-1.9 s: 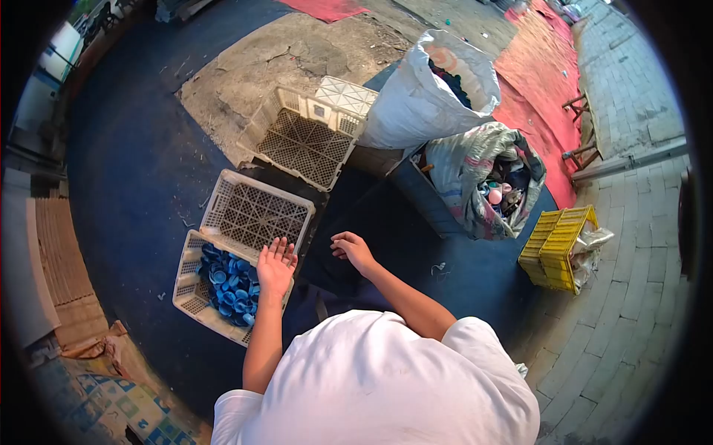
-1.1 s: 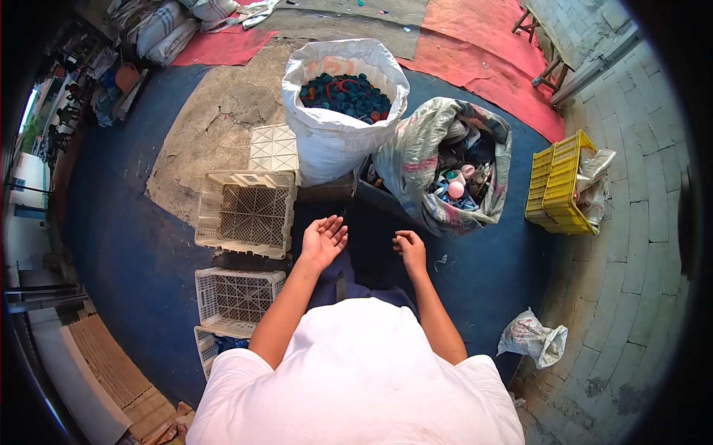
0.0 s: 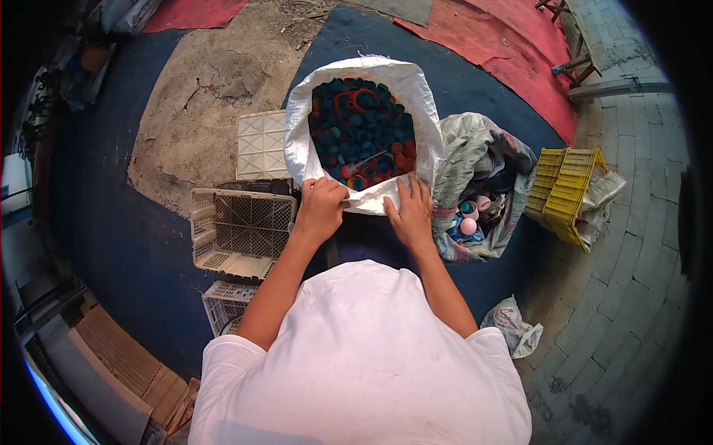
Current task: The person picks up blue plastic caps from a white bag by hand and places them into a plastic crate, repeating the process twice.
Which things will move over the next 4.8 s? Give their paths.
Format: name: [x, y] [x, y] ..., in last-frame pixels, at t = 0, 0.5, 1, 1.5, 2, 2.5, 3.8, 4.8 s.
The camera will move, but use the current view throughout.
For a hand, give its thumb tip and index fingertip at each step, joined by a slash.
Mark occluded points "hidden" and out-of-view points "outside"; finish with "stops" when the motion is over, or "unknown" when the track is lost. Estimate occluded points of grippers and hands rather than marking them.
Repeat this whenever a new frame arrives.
handful of blue plastic caps: hidden hidden hidden [380, 139] [357, 167] [354, 169] [330, 182] [337, 166]
left hand: [344, 204]/[346, 197] [349, 203]/[348, 192] [345, 189]/[348, 182] [329, 171]/[339, 170] [333, 147]/[353, 144] [330, 149]/[350, 143] [309, 161]/[322, 146] [318, 142]/[336, 128]
right hand: [387, 201]/[401, 180] [386, 168]/[390, 154] [367, 149]/[362, 132] [376, 140]/[377, 129] [356, 166]/[354, 150] [355, 165]/[354, 154] [375, 146]/[370, 130] [361, 142]/[363, 130]

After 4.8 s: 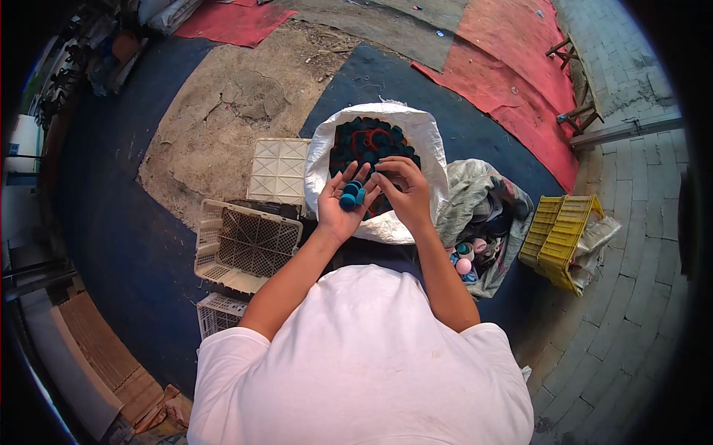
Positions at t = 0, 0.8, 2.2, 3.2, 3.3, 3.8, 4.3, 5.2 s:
handful of blue plastic caps: [352, 196] [350, 191] [350, 194] [351, 192] [351, 192] [353, 194] [359, 190] [338, 241]
left hand: [339, 172]/[356, 162] [332, 175]/[348, 165] [338, 179]/[352, 170] [335, 173]/[352, 165] [337, 172]/[353, 165] [340, 174]/[357, 166] [334, 171]/[358, 159] [305, 240]/[323, 219]
right hand: [377, 176]/[380, 166] [365, 201]/[365, 171] [395, 169]/[404, 155] [359, 199]/[361, 175] [361, 198]/[362, 171] [384, 174]/[384, 162] [392, 165]/[377, 148] [360, 208]/[340, 202]

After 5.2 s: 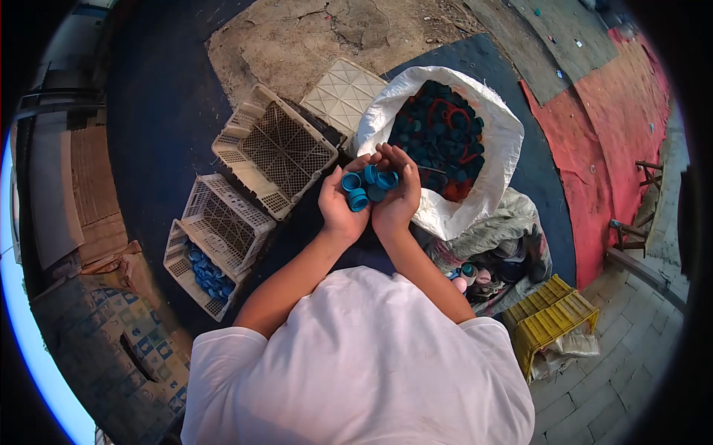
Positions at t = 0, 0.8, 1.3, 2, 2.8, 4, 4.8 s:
handful of blue plastic caps: [368, 186] [246, 305] [235, 344] [204, 329] [206, 316] hidden hidden
left hand: [336, 165]/[366, 155] [228, 308]/[230, 298] [228, 348]/[224, 340] [200, 336]/[197, 328] [201, 318]/[202, 312] [185, 323]/[189, 316] [215, 285]/[225, 285]
right hand: [410, 167]/[393, 148] [246, 282]/[239, 277] [223, 333]/[222, 327] [194, 320]/[195, 318] [197, 309]/[201, 309] [212, 296]/[216, 294] [298, 310]/[300, 306]

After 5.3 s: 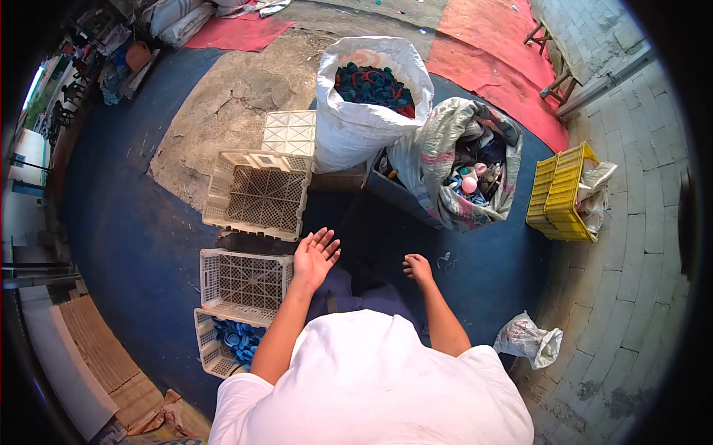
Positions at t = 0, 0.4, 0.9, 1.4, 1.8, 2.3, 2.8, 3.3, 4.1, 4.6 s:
handful of blue plastic caps: hidden hidden hidden hidden hidden hidden [396, 91] [380, 81] [359, 77] [347, 80]
left hand: [311, 235]/[325, 230] [322, 147]/[338, 145] [330, 85]/[350, 88] [331, 74]/[352, 79] [332, 75]/[351, 79] [341, 75]/[357, 78] [340, 72]/[356, 75] [359, 67]/[368, 73] [348, 69]/[363, 66] [337, 67]/[350, 62]
right hand: [406, 257]/[403, 257] [399, 203]/[397, 202] [384, 109]/[383, 108] [382, 94]/[384, 94] [380, 98]/[375, 82] [384, 98]/[384, 88] [390, 92]/[391, 88] [382, 80]/[382, 78] [362, 71]/[362, 65] [388, 94]/[384, 82]

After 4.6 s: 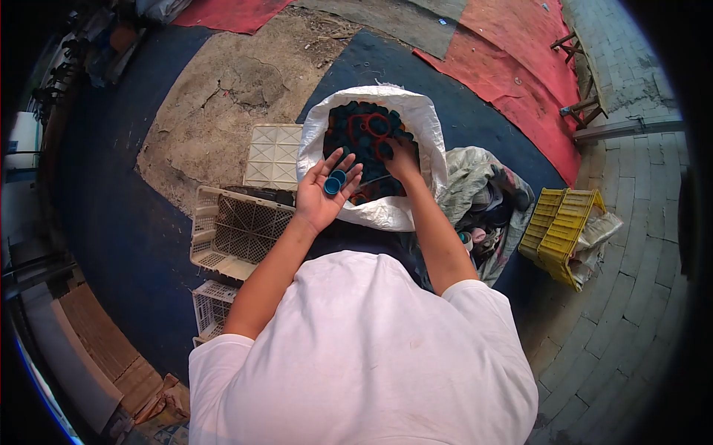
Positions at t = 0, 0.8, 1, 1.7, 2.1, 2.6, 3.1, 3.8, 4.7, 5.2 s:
handful of blue plastic caps: [334, 182] [337, 179] [342, 178] [346, 180] [353, 183] [354, 185] [350, 186] [354, 181] [354, 177] [341, 177]
left hand: [322, 160]/[341, 150] [325, 156]/[345, 148] [329, 154]/[349, 148] [333, 158]/[353, 153] [341, 163]/[361, 159] [341, 164]/[364, 158] [339, 164]/[358, 160] [353, 165]/[357, 155] [336, 158]/[356, 154] [333, 157]/[353, 152]
right hand: [390, 159]/[387, 140] [391, 158]/[395, 153] [389, 152]/[390, 149] [357, 179]/[360, 164] [367, 169]/[368, 153] [361, 168]/[364, 153] [349, 187]/[351, 171] [391, 177]/[392, 165] [386, 170]/[396, 158] [338, 190]/[336, 163]

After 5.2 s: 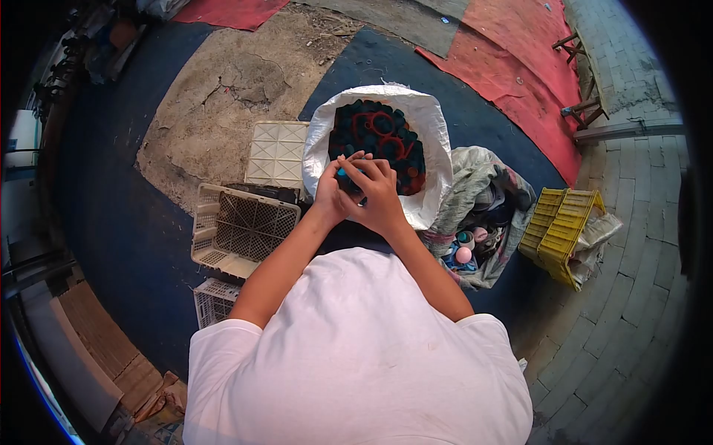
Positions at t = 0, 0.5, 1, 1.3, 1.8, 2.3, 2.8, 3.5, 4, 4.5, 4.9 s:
handful of blue plastic caps: [348, 177] [352, 175] [354, 175] [352, 174] [352, 168] [344, 171] [345, 171] [346, 172] [355, 176] [342, 211] [309, 278]
left hand: [340, 156]/[360, 152] [340, 157]/[358, 152] [340, 157]/[358, 152] [336, 156]/[355, 149] [330, 152]/[351, 142] [325, 155]/[344, 141] [331, 155]/[346, 142] [333, 156]/[347, 144] [328, 163]/[350, 145] [311, 208]/[327, 182] [283, 288]/[290, 262]
right hand: [345, 190]/[344, 163] [405, 180]/[406, 174] [408, 180]/[409, 173] [398, 178]/[402, 174] [355, 190]/[358, 181] [351, 181]/[353, 172] [354, 181]/[369, 170] [388, 180]/[393, 171] [388, 158]/[373, 141] [364, 189]/[346, 172] [318, 251]/[300, 244]

